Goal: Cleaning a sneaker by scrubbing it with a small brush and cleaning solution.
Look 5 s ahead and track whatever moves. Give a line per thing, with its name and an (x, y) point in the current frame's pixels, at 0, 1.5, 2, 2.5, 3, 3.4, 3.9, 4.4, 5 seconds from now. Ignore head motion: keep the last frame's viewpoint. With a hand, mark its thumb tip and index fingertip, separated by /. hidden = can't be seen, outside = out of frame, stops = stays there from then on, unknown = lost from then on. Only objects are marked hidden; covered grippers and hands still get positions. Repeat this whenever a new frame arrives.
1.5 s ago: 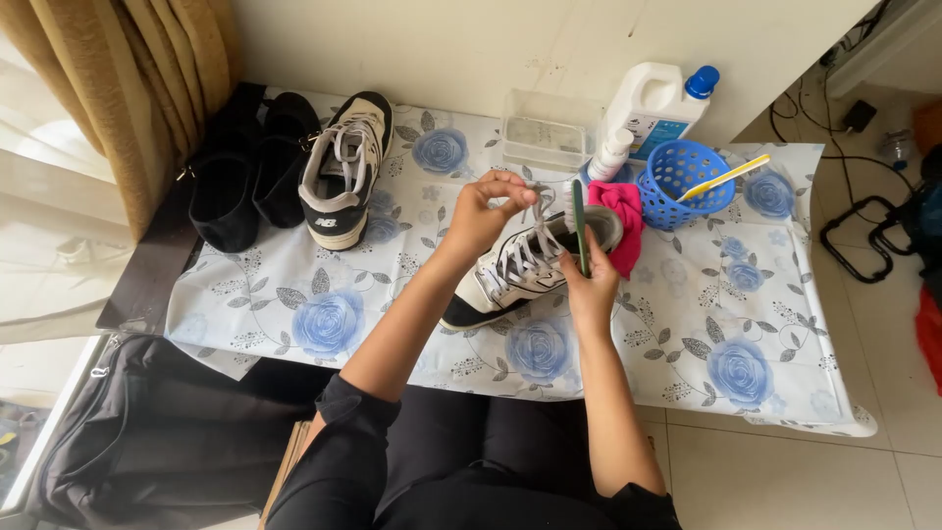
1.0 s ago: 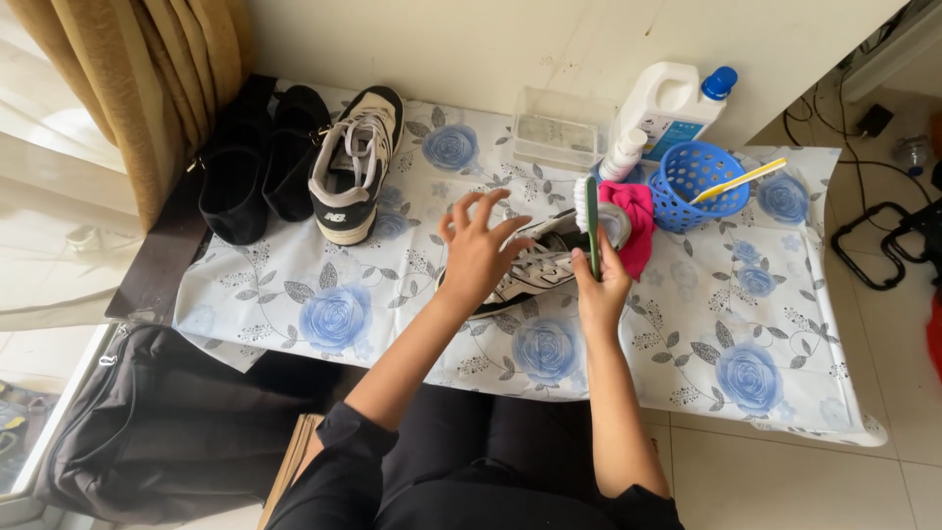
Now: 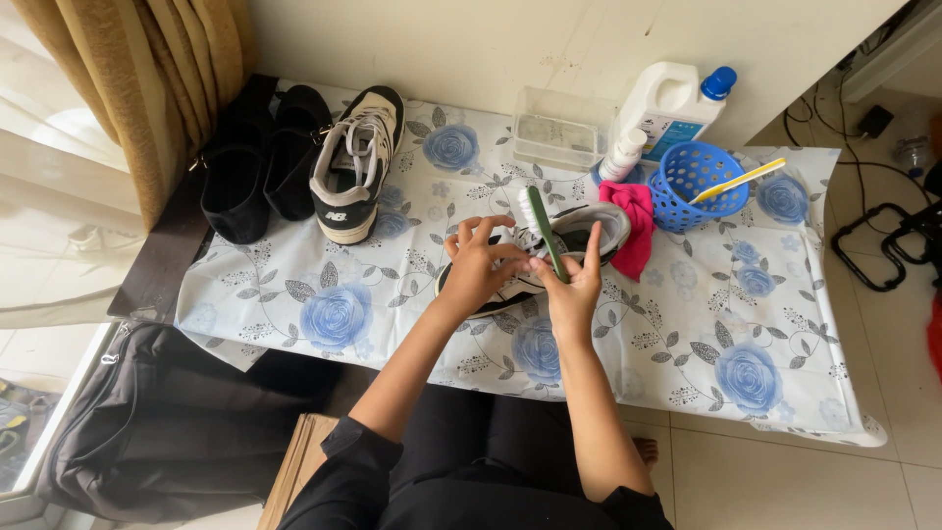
small green scrubbing brush: (546, 236) (586, 149) (598, 158) (519, 290) (508, 303) (519, 288) (542, 278) (507, 305) (519, 288)
left hand: (530, 268)/(527, 261) (514, 314)/(525, 300) (495, 303)/(487, 281) (507, 321)/(464, 271) (506, 320)/(464, 271) (505, 319)/(463, 272) stops
right hand: (532, 261)/(597, 223) (590, 153)/(594, 149) (595, 166)/(602, 161) (523, 313)/(519, 288) (516, 328)/(509, 302) (527, 306)/(521, 285) (548, 300)/(542, 274) (511, 331)/(505, 300) (525, 313)/(519, 282)

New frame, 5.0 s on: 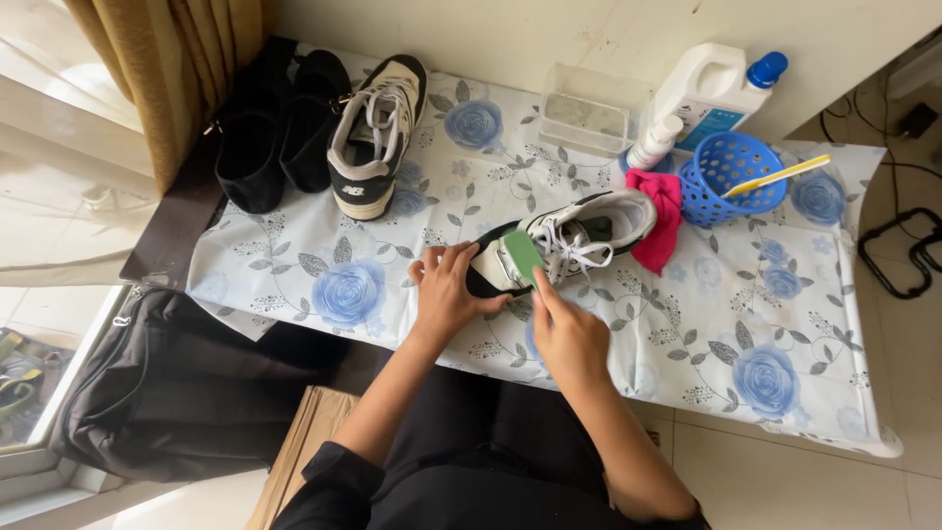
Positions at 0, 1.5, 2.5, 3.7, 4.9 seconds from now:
small green scrubbing brush: (534, 271) (549, 263) (528, 269) (535, 269) (615, 251)
right hand: (540, 297)/(535, 265) (548, 287)/(548, 264) (534, 292)/(530, 266) (538, 292)/(538, 268) (612, 274)/(617, 251)

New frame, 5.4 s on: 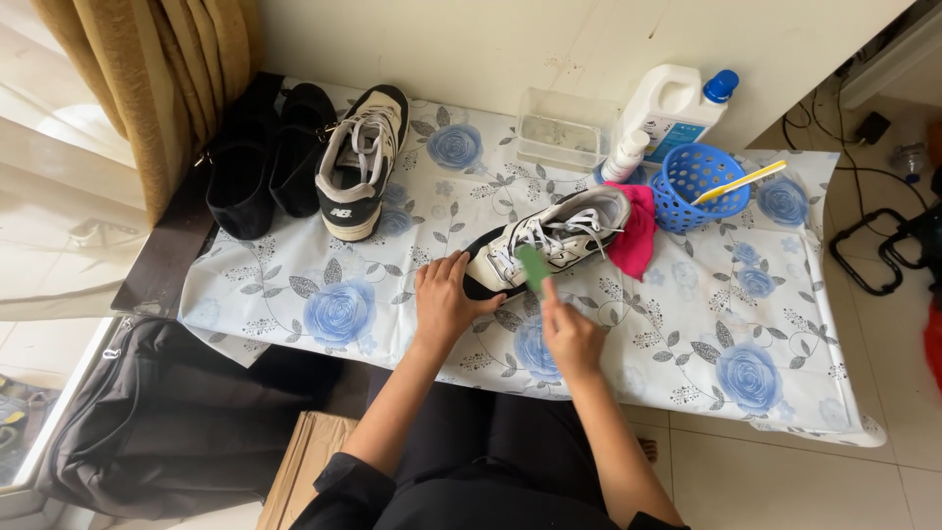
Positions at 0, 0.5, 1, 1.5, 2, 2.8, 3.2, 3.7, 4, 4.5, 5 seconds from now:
small green scrubbing brush: (543, 281) (557, 253) (542, 245) (539, 245) (534, 250) (574, 148) (590, 150) (595, 157) (521, 232) (522, 248) (514, 278)
right hand: (548, 301)/(546, 281) (555, 277)/(555, 252) (544, 264)/(547, 239) (542, 267)/(539, 244) (535, 272)/(536, 247) (576, 148)/(586, 152) (590, 157)/(596, 151) (596, 164)/(600, 156) (528, 252)/(526, 227) (521, 271)/(524, 245) (515, 305)/(516, 279)

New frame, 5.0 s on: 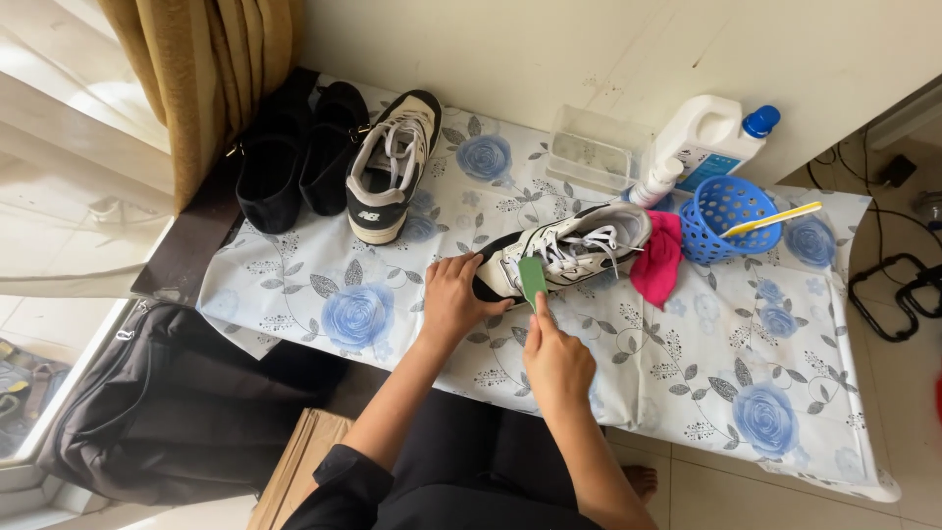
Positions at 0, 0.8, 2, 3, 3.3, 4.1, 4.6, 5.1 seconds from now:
black and white laced sneaker: (561, 255) (557, 258) (556, 255) (546, 262) (549, 271) (514, 234) (497, 233) (500, 230)
small green scrubbing brush: (537, 294) (556, 276) (556, 254) (609, 280) (601, 274) (565, 258) (536, 245) (521, 274)
left hand: (510, 303)/(479, 255) (509, 306)/(480, 258) (510, 304)/(477, 258) (499, 257)/(462, 248) (509, 277)/(475, 272) (490, 272)/(453, 254) (467, 256)/(448, 238) (462, 255)/(447, 237)
right hand: (535, 322)/(538, 295) (564, 302)/(563, 277) (552, 276)/(556, 253) (608, 308)/(612, 283) (597, 303)/(603, 279) (563, 285)/(568, 261) (536, 272)/(539, 247) (522, 302)/(523, 275)

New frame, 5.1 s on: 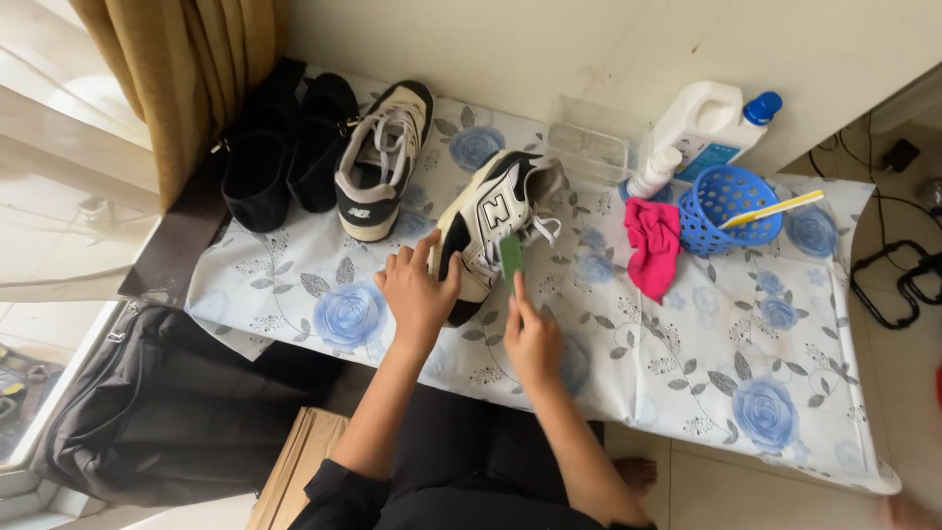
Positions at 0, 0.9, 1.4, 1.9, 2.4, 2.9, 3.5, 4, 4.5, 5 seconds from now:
black and white laced sneaker: (493, 228) (489, 236) (522, 260) (531, 258) stops
small green scrubbing brush: (515, 272) (516, 285) (579, 291) (525, 308) (579, 279) (537, 300) (563, 280) (540, 274) (536, 282) (532, 292)
left hand: (454, 254)/(438, 236) (448, 258)/(433, 242) (484, 272)/(464, 257) (502, 314)/(469, 260) stops
right hand: (517, 301)/(517, 274) (521, 317)/(519, 290) (577, 319)/(582, 294) (529, 331)/(527, 306) (583, 306)/(584, 279) (541, 324)/(539, 302) (570, 309)/(570, 284) (541, 302)/(546, 271) (539, 306)/(542, 277) (541, 314)/(542, 291)

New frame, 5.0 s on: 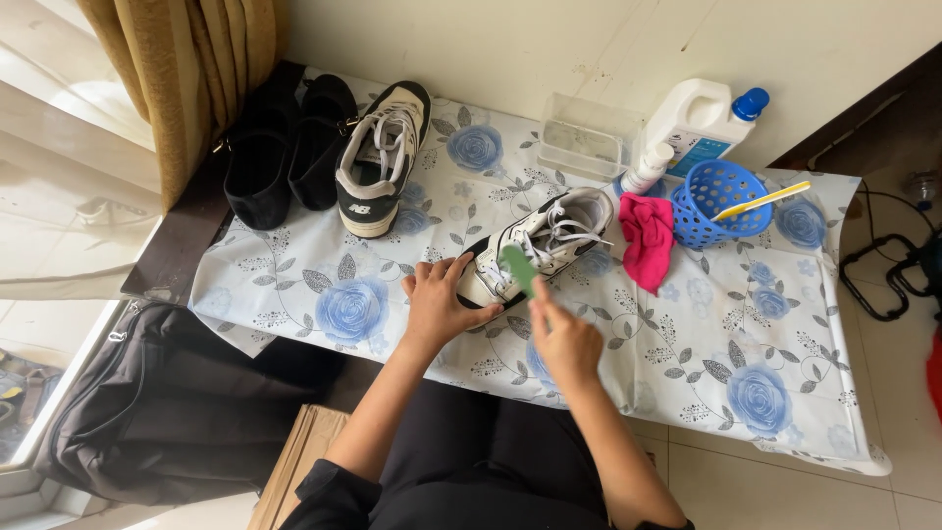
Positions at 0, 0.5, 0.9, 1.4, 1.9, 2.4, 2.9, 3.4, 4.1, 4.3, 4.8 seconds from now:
small green scrubbing brush: (528, 281) (624, 274) (610, 264) (614, 285) stops
left hand: (499, 309)/(470, 253) (542, 229)/(552, 214) (552, 237)/(555, 223) (513, 266)/(511, 263) (499, 256)/(492, 261) (506, 267)/(500, 267) (514, 268)/(510, 262) (516, 268)/(516, 263) (527, 256)/(526, 263) (535, 247)/(524, 255) (524, 258)/(519, 261)
right hand: (537, 303)/(538, 280) (618, 284)/(646, 266) (588, 241)/(599, 215) (531, 270)/(552, 247) (520, 296)/(529, 307) (543, 301)/(549, 304) (520, 269)/(530, 269) (522, 272)/(528, 268) (538, 271)/(541, 264) stops

